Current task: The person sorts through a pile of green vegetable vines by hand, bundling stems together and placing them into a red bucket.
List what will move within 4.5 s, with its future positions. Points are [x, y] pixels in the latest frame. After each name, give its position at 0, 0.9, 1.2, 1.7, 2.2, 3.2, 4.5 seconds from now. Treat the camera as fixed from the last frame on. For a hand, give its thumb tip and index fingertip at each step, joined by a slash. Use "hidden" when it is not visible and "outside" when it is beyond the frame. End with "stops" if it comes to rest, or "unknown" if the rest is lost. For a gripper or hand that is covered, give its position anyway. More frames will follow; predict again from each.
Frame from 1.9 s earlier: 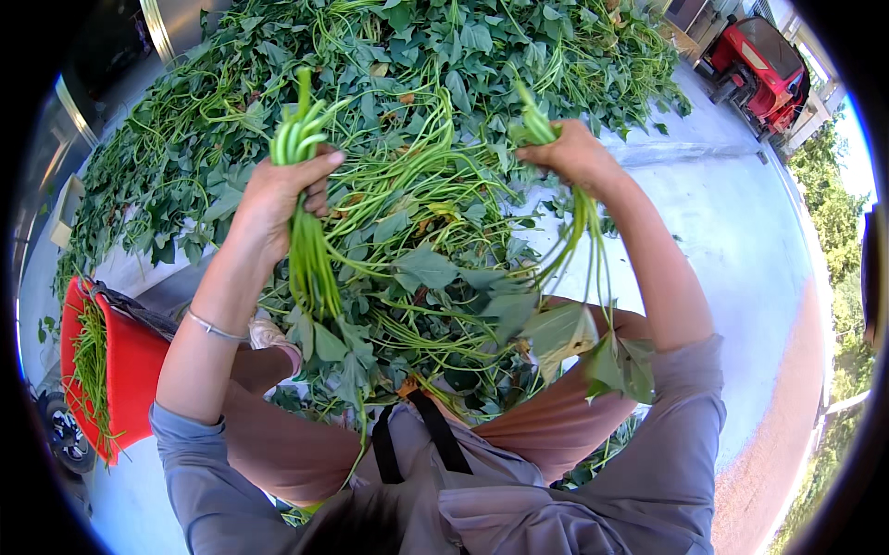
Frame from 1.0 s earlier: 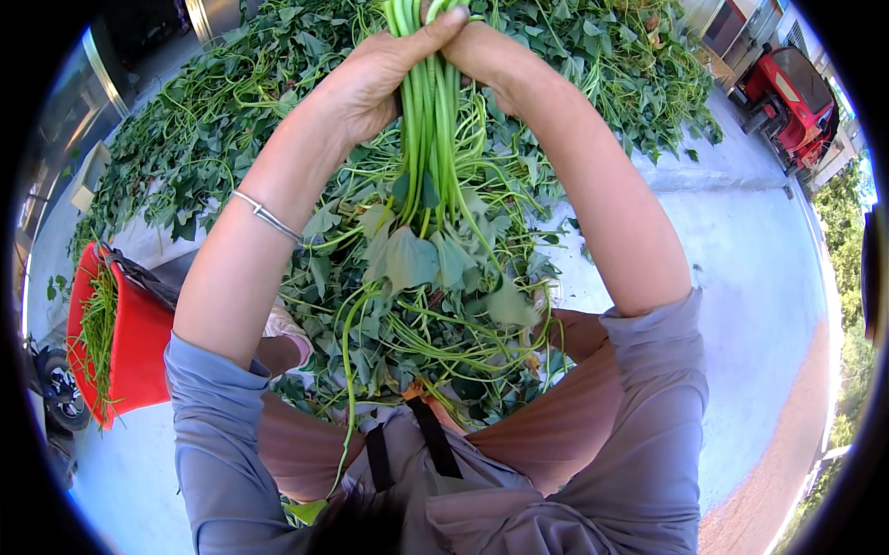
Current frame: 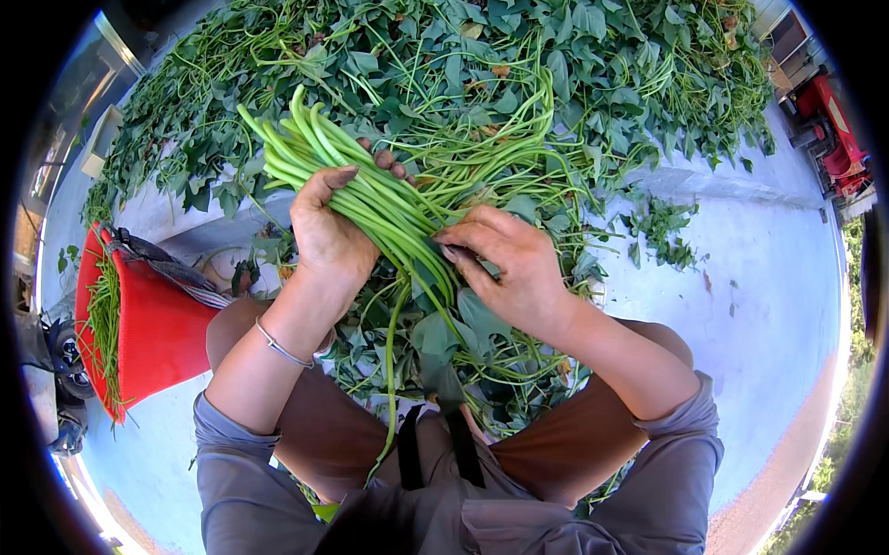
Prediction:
thick bundle of green stems: [368, 198] [375, 219] [375, 224] [375, 217] [319, 191] [317, 189] [311, 184]
left hand: [349, 170]/[365, 144] [386, 191]/[387, 185] [389, 191]/[391, 187] [392, 177]/[394, 180] [300, 138]/[311, 149] [287, 134]/[294, 143] [289, 124]/[294, 144]
right hand: [450, 255]/[452, 237] [472, 270]/[463, 252] [442, 266]/[441, 252] [458, 230]/[458, 227] [485, 269]/[475, 254] [436, 261]/[434, 263] [468, 314]/[438, 291]

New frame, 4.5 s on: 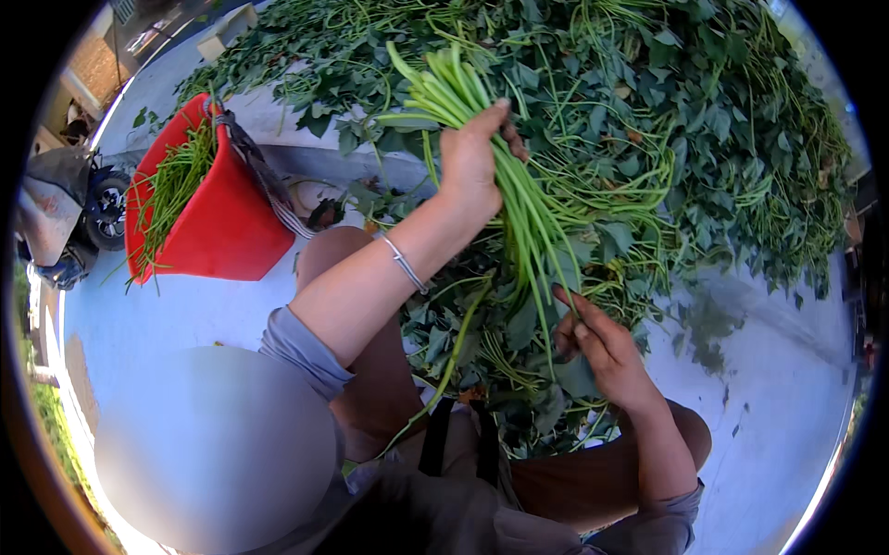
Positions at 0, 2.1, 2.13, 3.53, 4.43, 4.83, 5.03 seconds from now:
thick bundle of green stems: [497, 160] [485, 150] [486, 151] [525, 202] [527, 196] [521, 204] [514, 206]
left hand: [503, 101]/[498, 120] [475, 83]/[474, 97] [475, 83]/[474, 97] [544, 137]/[550, 154] [544, 134]/[548, 153] [526, 130]/[538, 150] [516, 133]/[527, 151]
right hand: [579, 326]/[560, 297] [560, 339]/[548, 341] [559, 340]/[549, 342] [653, 258]/[642, 244] [601, 297]/[604, 289] [574, 309]/[571, 294] [578, 301]/[587, 295]

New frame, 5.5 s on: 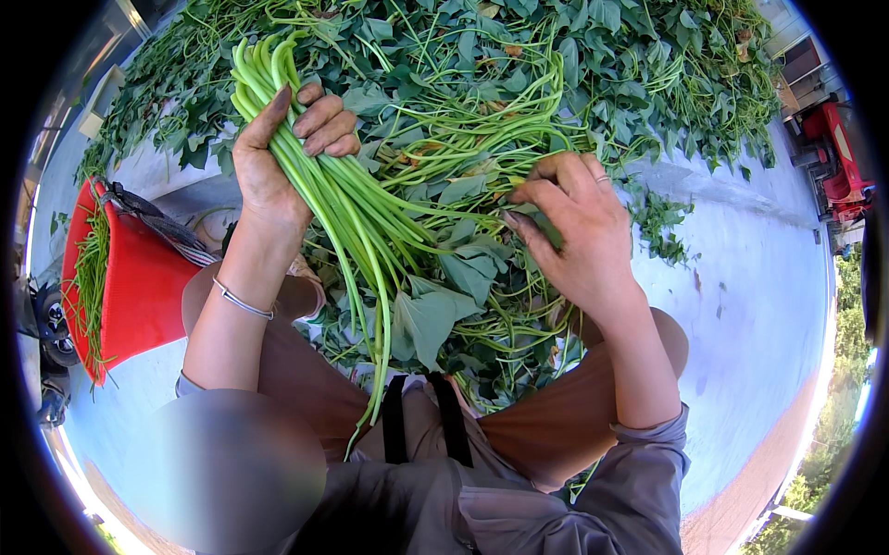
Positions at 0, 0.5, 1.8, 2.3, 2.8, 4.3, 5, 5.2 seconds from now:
thick bundle of green stems: [320, 173] [325, 184] [301, 173] [296, 163] [318, 158] [291, 94] [309, 106] [319, 109]
left hand: [277, 87]/[298, 102] [284, 95]/[306, 112] [253, 85]/[273, 99] [244, 82]/[261, 93] [268, 85]/[286, 96] [181, 29]/[200, 35] [209, 35]/[224, 46] [230, 33]/[245, 45]
right hand: [511, 229]/[514, 207] [547, 179]/[535, 187] [474, 264]/[471, 246] [492, 299]/[494, 271] [441, 258]/[445, 235] [383, 242]/[393, 207] [449, 190]/[448, 164] [462, 177]/[445, 173]

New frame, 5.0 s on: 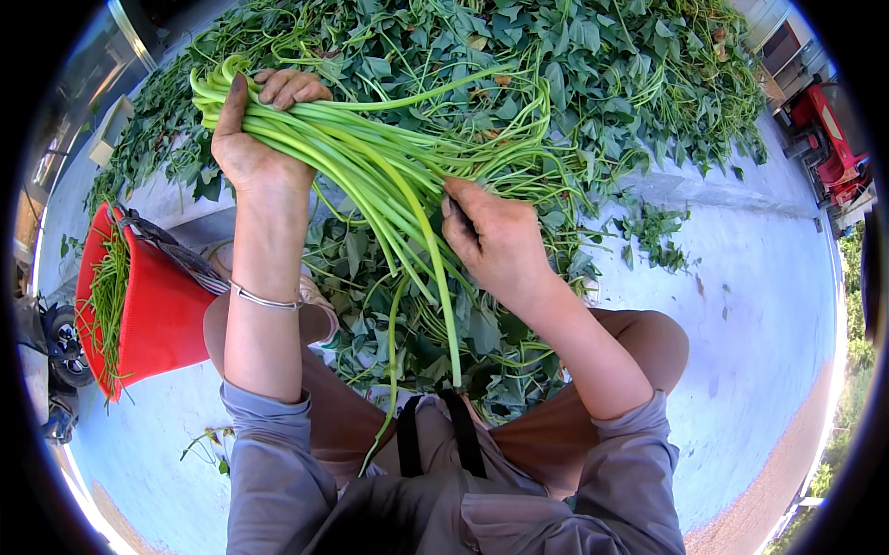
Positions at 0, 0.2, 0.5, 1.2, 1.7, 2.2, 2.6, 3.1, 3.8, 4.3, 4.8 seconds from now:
thick bundle of green stems: [328, 142] [336, 144] [327, 140] [331, 153] [297, 143] [318, 130] [295, 121] [359, 142] [348, 128] [348, 133] [375, 139]
left hand: [240, 77]/[253, 87] [258, 77]/[271, 88] [239, 75]/[256, 81] [256, 67]/[273, 77] [198, 88]/[210, 96] [209, 86]/[223, 94] [181, 99]/[194, 112] [291, 90]/[300, 98] [278, 76]/[284, 92] [288, 78]/[293, 91] [297, 82]/[309, 92]
right hand: [449, 210]/[446, 187] [459, 197]/[445, 196] [459, 201]/[439, 203] [439, 264]/[428, 248] [487, 248]/[483, 247] [495, 216]/[478, 223] [464, 298]/[448, 303] [520, 256]/[512, 262] [419, 231]/[432, 212] [419, 246]/[433, 240] [515, 255]/[499, 272]

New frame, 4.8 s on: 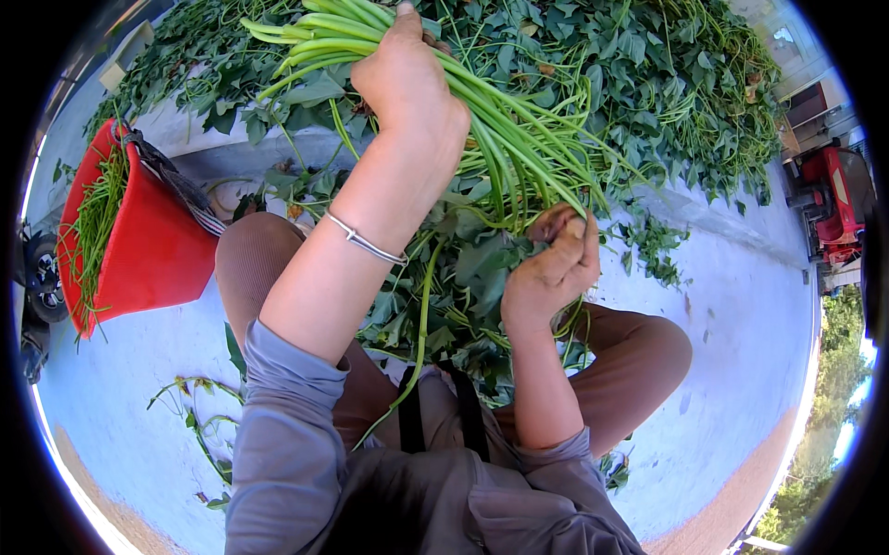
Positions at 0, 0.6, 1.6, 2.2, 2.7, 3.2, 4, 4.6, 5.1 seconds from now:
thick bundle of green stems: [451, 86] [407, 46] [428, 50] [433, 49] [430, 50] [446, 55] [413, 52] [404, 48] [431, 56]
left hand: [385, 8]/[395, 22] outside outside outside outside outside outside outside outside
right hand: [583, 226]/[560, 240] [486, 192]/[501, 180] [476, 243]/[492, 226] [478, 214]/[487, 213] [495, 216]/[501, 208] [444, 302]/[463, 294] [532, 207]/[536, 190] [540, 247]/[549, 243] [543, 224]/[527, 226]

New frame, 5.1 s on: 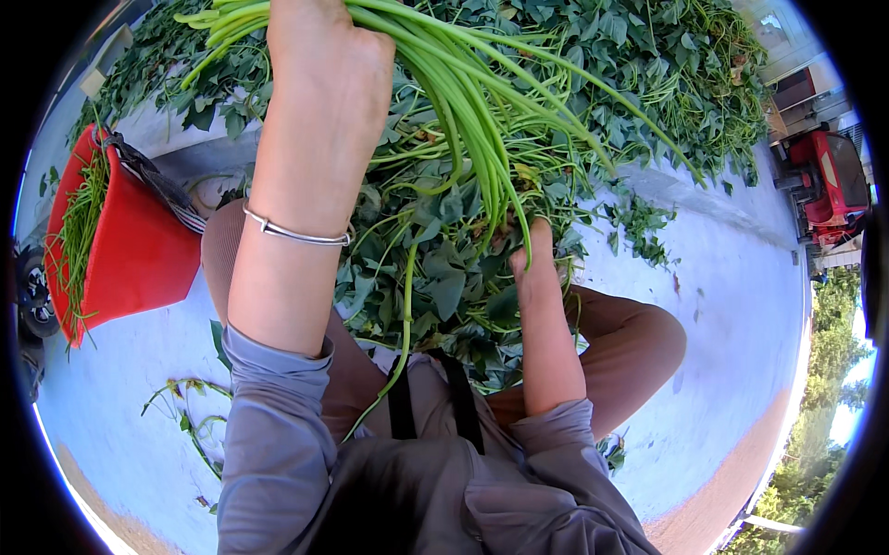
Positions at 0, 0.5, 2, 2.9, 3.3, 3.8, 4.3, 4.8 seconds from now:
thick bundle of green stems: [400, 35] [364, 27] [346, 102] [415, 108] [367, 128] [431, 127] [342, 126] [304, 101]
left hand: outside outside outside [337, 30]/[378, 50] [268, 37]/[299, 53] [366, 85]/[384, 89] [262, 30]/[288, 42] outside
right hand: [524, 203]/[508, 206] [468, 263]/[490, 254] [466, 234]/[444, 211] [489, 194]/[481, 208] [468, 252]/[452, 241] [482, 201]/[478, 211] [507, 233]/[490, 253] [487, 206]/[483, 180]

